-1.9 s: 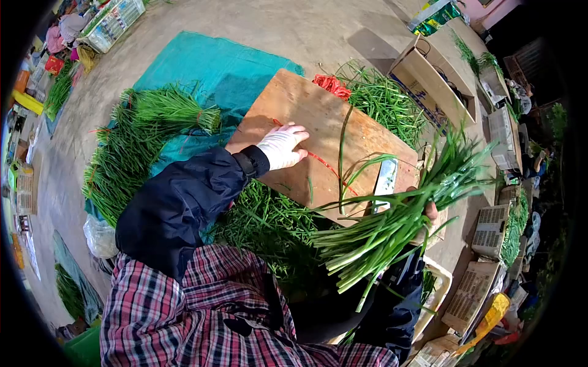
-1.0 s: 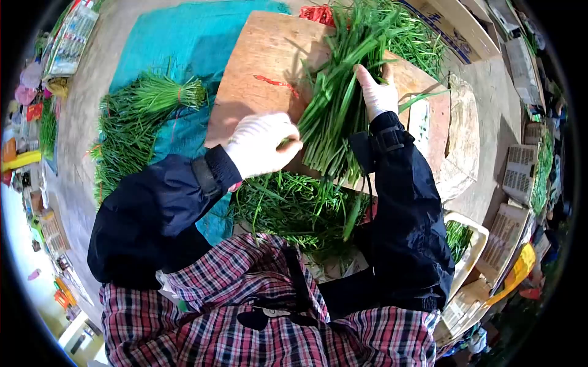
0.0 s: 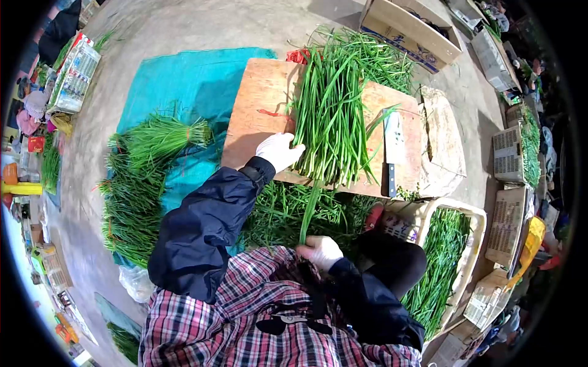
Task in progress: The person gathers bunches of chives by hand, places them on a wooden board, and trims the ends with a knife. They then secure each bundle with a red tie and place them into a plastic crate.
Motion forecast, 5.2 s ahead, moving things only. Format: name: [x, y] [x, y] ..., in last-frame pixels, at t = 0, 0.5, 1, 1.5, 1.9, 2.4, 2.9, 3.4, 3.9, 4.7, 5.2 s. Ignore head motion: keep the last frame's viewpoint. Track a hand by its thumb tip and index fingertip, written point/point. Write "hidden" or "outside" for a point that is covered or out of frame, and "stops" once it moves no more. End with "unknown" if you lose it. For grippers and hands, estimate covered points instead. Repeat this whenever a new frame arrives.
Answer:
bunch of green chives: [331, 117] [331, 117] [331, 117] [343, 102] [343, 110] [343, 110] [343, 110] [344, 104] [339, 108] [340, 106] [368, 112]
red tie strip: [277, 114] [277, 114] [277, 114] [277, 114] [277, 114] [291, 129] [293, 122] [295, 113] [297, 122] stops
single chive leaf: [311, 209] [427, 103] hidden hidden hidden hidden hidden hidden hidden hidden hidden
left hand: [303, 146]/[289, 137] [299, 143]/[288, 137] [305, 143]/[289, 138] [334, 155]/[315, 146] [293, 143]/[286, 136] [286, 128]/[282, 123] [293, 137]/[290, 133] [364, 167]/[368, 162] [356, 158]/[353, 154] [358, 156]/[359, 153] [389, 162]/[395, 155]
right hand: [298, 251]/[304, 248] [390, 166]/[384, 175] [380, 175]/[381, 176] [333, 171]/[344, 165] [366, 176]/[367, 169] [362, 157]/[365, 150] [378, 155]/[382, 148] [370, 134]/[371, 132] [384, 149]/[386, 147] [338, 195]/[332, 181] [396, 302]/[393, 285]

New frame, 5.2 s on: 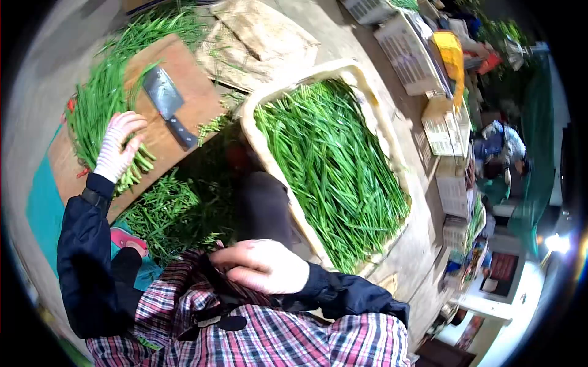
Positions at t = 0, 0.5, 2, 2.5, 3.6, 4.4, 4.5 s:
bunch of green chives: hidden hidden [374, 197] [372, 202] [349, 221] [365, 220] [371, 188]
left hand: [141, 138]/[142, 125] [348, 199]/[351, 191] [369, 236]/[367, 239] [364, 246]/[359, 245] [349, 237]/[351, 240] [359, 214]/[372, 226] [364, 191]/[376, 203]
right hand: [234, 274]/[218, 257] [396, 221]/[414, 206] [376, 230]/[394, 206] [374, 240]/[387, 228] [351, 259]/[354, 255] [340, 235]/[356, 211] [342, 235]/[358, 212]

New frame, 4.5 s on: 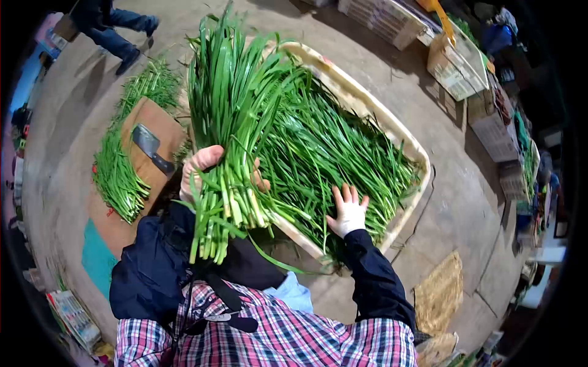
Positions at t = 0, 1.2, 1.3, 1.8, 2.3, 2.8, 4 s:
bunch of green chives: [230, 147] [116, 189] [115, 191] [91, 194] [92, 145] [71, 188] [101, 303]
left hand: [217, 152]/[256, 161] [146, 262]/[145, 239] [150, 261]/[154, 244] [105, 222]/[105, 202] [96, 163]/[102, 153] [79, 200]/[87, 191] [73, 305]/[75, 295]
right hand: [330, 218]/[337, 187] [119, 232]/[120, 215] [121, 235]/[121, 219] [96, 228]/[95, 217] [101, 176]/[103, 162] [81, 206]/[82, 196] [162, 244]/[140, 235]

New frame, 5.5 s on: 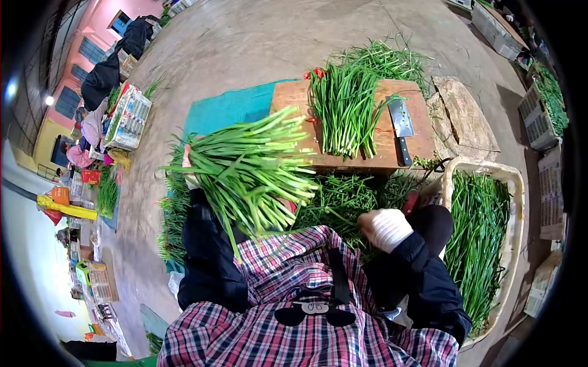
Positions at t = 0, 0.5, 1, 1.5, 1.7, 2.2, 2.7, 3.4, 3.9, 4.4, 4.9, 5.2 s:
bunch of green chives: [241, 170] [245, 152] [242, 149] [227, 149] [227, 154] [229, 156] [243, 162] [246, 164] [236, 140] [281, 146] [309, 157] [309, 159]
thin chive flower stalk: hidden hidden hidden hidden hidden hidden hidden hidden hidden [241, 54] [264, 83] [293, 101]
left hand: [185, 145]/[200, 138] [187, 163]/[199, 151] [183, 161]/[194, 149] [174, 147]/[185, 135] [182, 145]/[194, 135] [176, 152]/[187, 142] [184, 147]/[198, 140] [191, 146]/[203, 143] [226, 124]/[240, 121] [306, 174]/[310, 147] [322, 201]/[328, 175] [321, 198]/[326, 175]
right hand: [362, 234]/[363, 220] [314, 218]/[305, 220] [304, 205]/[311, 159] [324, 217]/[321, 192] [291, 200]/[291, 179] [342, 237]/[349, 204] [331, 235]/[324, 230] [353, 227]/[354, 220] [341, 200]/[334, 198] [363, 111]/[353, 108] [301, 152]/[312, 147] [301, 154]/[310, 157]

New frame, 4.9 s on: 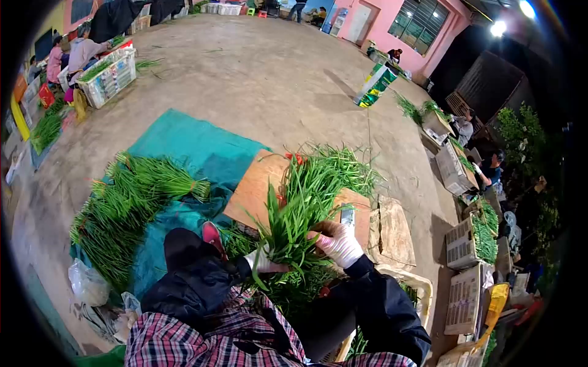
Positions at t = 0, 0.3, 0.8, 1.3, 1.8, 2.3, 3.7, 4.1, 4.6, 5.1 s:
bunch of green chives: [292, 234] [284, 234] [278, 244] [276, 233] [270, 229] [267, 243] [273, 242] [282, 247] [295, 272] [290, 280]
thin chive flower stalk: [292, 165] [305, 190] [386, 148] hidden hidden hidden hidden hidden hidden hidden
left hand: [291, 270]/[301, 252] [284, 266]/[294, 250] [275, 264]/[282, 252] [278, 255]/[281, 245] [276, 257]/[280, 251] [274, 265]/[278, 260] [280, 265]/[284, 261] [280, 268]/[284, 264] [284, 274]/[288, 271] [284, 264]/[286, 266]
right hand: [308, 234]/[309, 232] [298, 233]/[297, 236] [435, 120]/[423, 125] [364, 175]/[365, 173] [304, 230]/[299, 227] [295, 235]/[298, 220] [287, 245]/[288, 233] [286, 265]/[287, 264] [330, 244]/[328, 237] [312, 254]/[313, 252]

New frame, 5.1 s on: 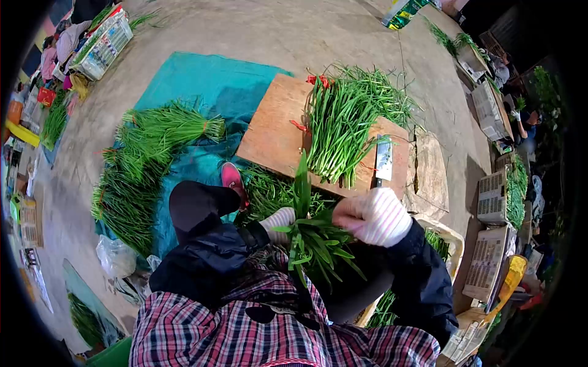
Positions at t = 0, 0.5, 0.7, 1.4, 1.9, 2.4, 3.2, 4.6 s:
bunch of green chives: [314, 239] [282, 181] [255, 181] [237, 176] [230, 176] [245, 188] [239, 194] [234, 210]
left hand: [307, 219]/[311, 220] [285, 199]/[292, 189] [254, 160]/[270, 159] [172, 138]/[192, 130] [179, 146]/[203, 142] [194, 151]/[222, 152] [178, 134]/[201, 142] [149, 156]/[163, 161]
right hand: [341, 221]/[342, 216] [344, 284]/[340, 249] [324, 239]/[341, 203] [312, 241]/[318, 215] [351, 249]/[355, 241] [330, 241]/[337, 232] [321, 227]/[320, 213] [313, 237]/[324, 203]

